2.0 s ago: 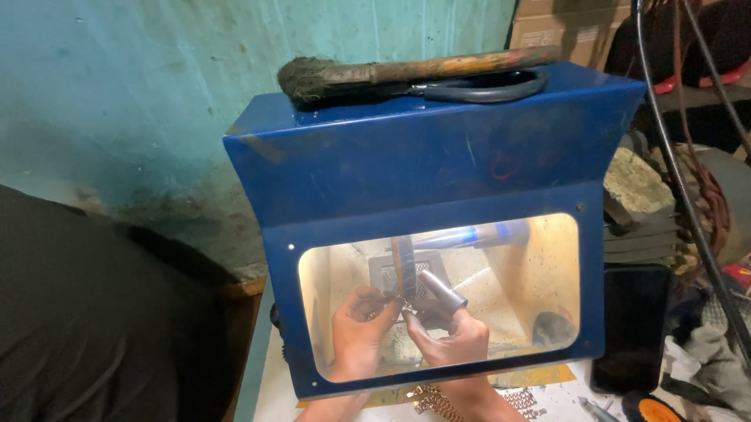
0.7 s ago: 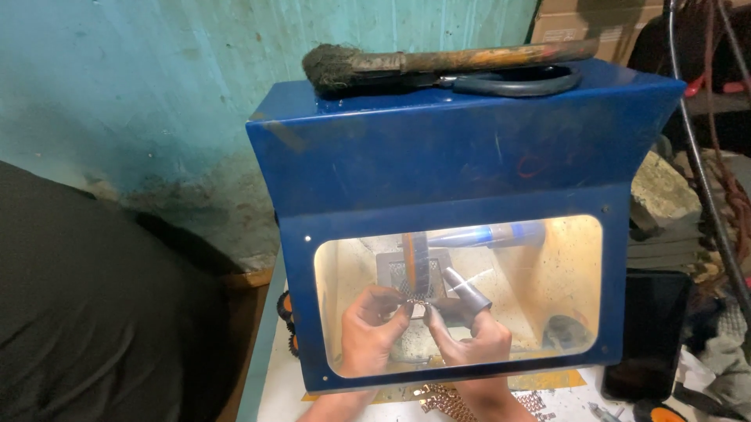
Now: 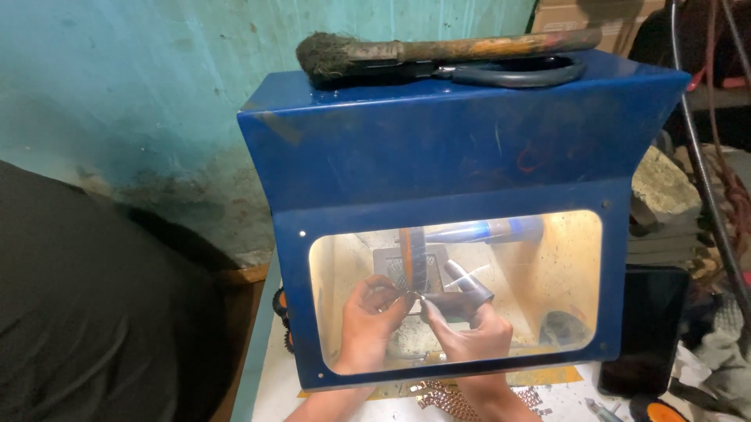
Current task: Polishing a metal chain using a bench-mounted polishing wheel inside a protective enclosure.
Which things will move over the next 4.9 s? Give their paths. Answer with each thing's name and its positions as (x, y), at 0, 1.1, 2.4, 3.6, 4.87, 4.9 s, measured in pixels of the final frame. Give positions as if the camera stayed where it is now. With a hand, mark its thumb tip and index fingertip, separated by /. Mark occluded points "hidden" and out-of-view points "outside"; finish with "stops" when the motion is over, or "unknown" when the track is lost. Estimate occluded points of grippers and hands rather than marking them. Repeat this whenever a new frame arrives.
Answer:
gold link chain: (415, 295) (410, 296) (406, 292) (428, 306) (395, 307) (395, 306)
left hand: (414, 295)/(394, 285) (415, 293)/(394, 280) (415, 293)/(397, 276) (428, 316)/(414, 302) (400, 296)/(395, 283) (398, 296)/(394, 282)
right hand: (422, 305)/(449, 265) (419, 304)/(444, 262) (424, 299)/(429, 280) (441, 295)/(452, 270) (450, 328)/(440, 309) (446, 326)/(440, 312)

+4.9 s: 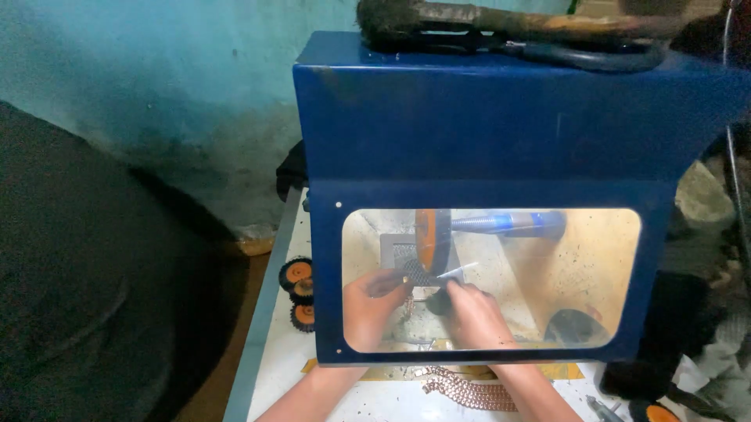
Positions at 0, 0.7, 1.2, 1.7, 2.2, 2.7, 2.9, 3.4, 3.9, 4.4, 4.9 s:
gold link chain: (408, 293) (402, 288) (415, 288) (428, 290) (429, 286) (428, 287) (427, 287) (430, 287) stops
green polishing compound bar: (438, 302) (423, 300) (455, 284) (447, 295) (437, 308) hidden hidden hidden hidden hidden hidden
left hand: (413, 283)/(408, 269) (404, 272)/(399, 266) (412, 274)/(407, 265) (428, 278)/(420, 271) (423, 276)/(421, 268) (421, 272)/(419, 261) (418, 271)/(417, 262) (423, 271)/(421, 263) stops
right hand: (452, 317)/(447, 303) (425, 289)/(440, 258) (449, 296)/(453, 265) (424, 301)/(416, 292) (439, 287)/(447, 296) (437, 285)/(458, 298) (437, 286)/(460, 301) (439, 285)/(464, 304) (439, 284)/(464, 304) (441, 284)/(463, 306) (440, 286)/(457, 303)

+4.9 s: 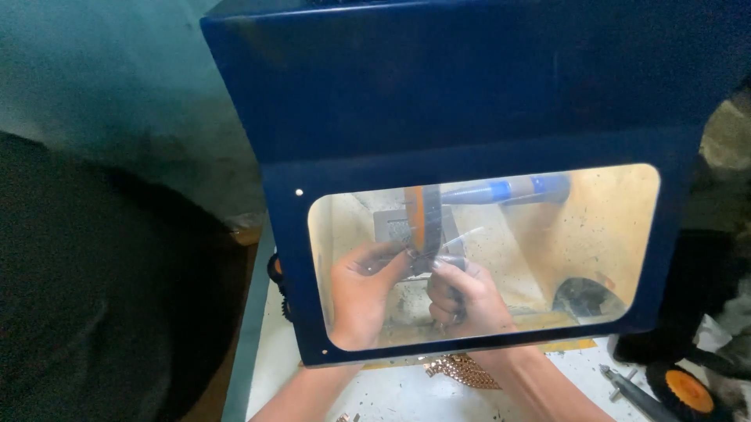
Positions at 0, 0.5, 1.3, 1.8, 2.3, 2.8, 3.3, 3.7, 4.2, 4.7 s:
left hand: (413, 253)/(409, 244) (412, 260)/(410, 251) (411, 255)/(409, 246) (406, 250)/(412, 245) (410, 259)/(406, 255) (410, 252)/(403, 247) (411, 254)/(403, 248) (413, 252)/(406, 248) (411, 259)/(406, 249) (415, 279)/(412, 264)
right hand: (431, 263)/(450, 279) (433, 276)/(422, 278) (414, 285)/(417, 266) (421, 273)/(409, 267) (415, 262)/(413, 281) (417, 268)/(409, 270) (417, 262)/(413, 279) (412, 261)/(414, 277) (413, 259)/(423, 287) (426, 285)/(414, 270)

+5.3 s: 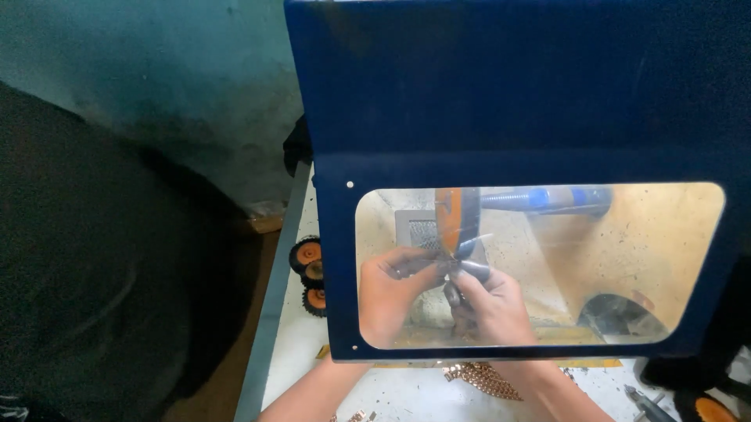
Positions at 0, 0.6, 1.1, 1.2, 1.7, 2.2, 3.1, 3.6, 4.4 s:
left hand: (448, 265)/(444, 252) (452, 258)/(439, 246) (446, 254)/(432, 247) (443, 254)/(431, 246) (447, 265)/(431, 248) (455, 266)/(445, 249) (445, 261)/(428, 248) (448, 262)/(427, 250) (444, 255)/(438, 248)
right hand: (450, 270)/(449, 292) (448, 259)/(456, 277) (447, 255)/(458, 273) (448, 255)/(461, 276) (443, 271)/(454, 299) (449, 270)/(449, 286) (451, 255)/(463, 280) (447, 253)/(462, 284) (448, 274)/(451, 291)

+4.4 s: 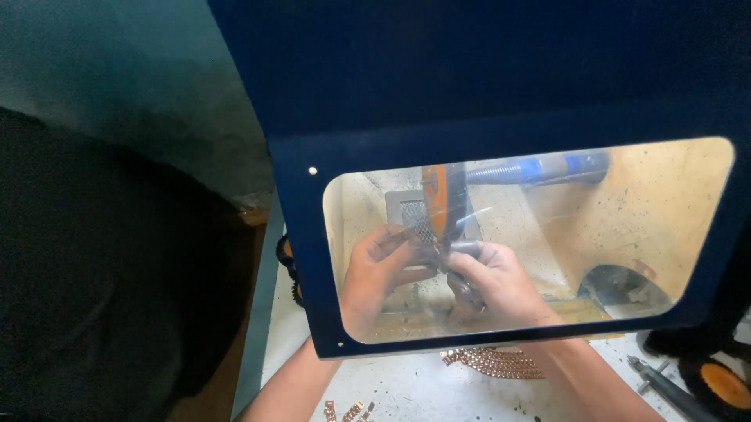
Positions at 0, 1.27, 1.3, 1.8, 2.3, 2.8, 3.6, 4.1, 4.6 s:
left hand: (432, 239)/(427, 232) (438, 247)/(447, 251) (438, 249)/(449, 253) (441, 259)/(443, 259) (438, 249)/(441, 243) (439, 238)/(427, 228) (441, 254)/(438, 239) (442, 246)/(424, 229) (440, 249)/(429, 232)
right hand: (440, 257)/(445, 274) (457, 248)/(459, 227) (457, 249)/(460, 226) (459, 251)/(460, 227) (453, 251)/(462, 221) (443, 253)/(470, 209) (447, 258)/(481, 212) (446, 257)/(477, 214) (450, 255)/(475, 215)

